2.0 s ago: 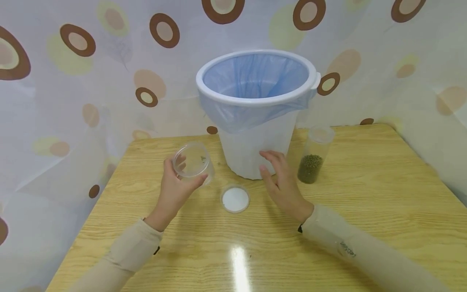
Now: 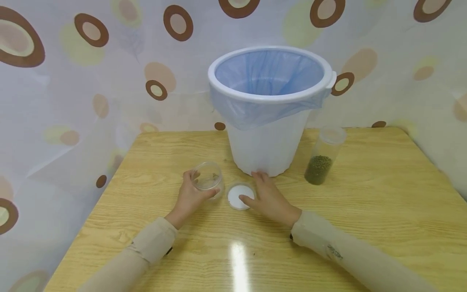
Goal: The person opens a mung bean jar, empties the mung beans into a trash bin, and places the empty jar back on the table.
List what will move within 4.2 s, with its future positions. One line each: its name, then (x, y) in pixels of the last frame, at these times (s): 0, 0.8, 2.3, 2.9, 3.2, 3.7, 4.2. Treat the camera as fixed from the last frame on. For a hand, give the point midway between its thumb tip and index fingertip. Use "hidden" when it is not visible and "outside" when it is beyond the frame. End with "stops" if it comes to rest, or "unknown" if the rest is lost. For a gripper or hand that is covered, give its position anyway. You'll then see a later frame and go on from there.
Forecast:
short clear plastic jar: (209, 182) (209, 181) (210, 174) stops
left hand: (214, 178) (214, 178) (214, 172) (212, 167) (209, 167) (222, 164) (292, 175)
right hand: (251, 183) (243, 192) (240, 192) (237, 195) (241, 193) (261, 192) (289, 209)

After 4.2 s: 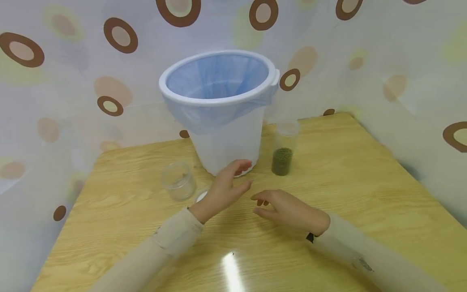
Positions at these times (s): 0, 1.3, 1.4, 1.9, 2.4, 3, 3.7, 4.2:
tall lidded jar of mung beans: (285, 148) (284, 148) (285, 149) (279, 156) (256, 164) (237, 173) (232, 178) (233, 176)
left hand: (256, 170) (290, 145) (290, 147) (285, 152) (264, 158) (247, 164) (243, 171) (241, 169)
right hand: (258, 202) (270, 207) (270, 208) (267, 209) (264, 205) (261, 185) (241, 151) (235, 153)

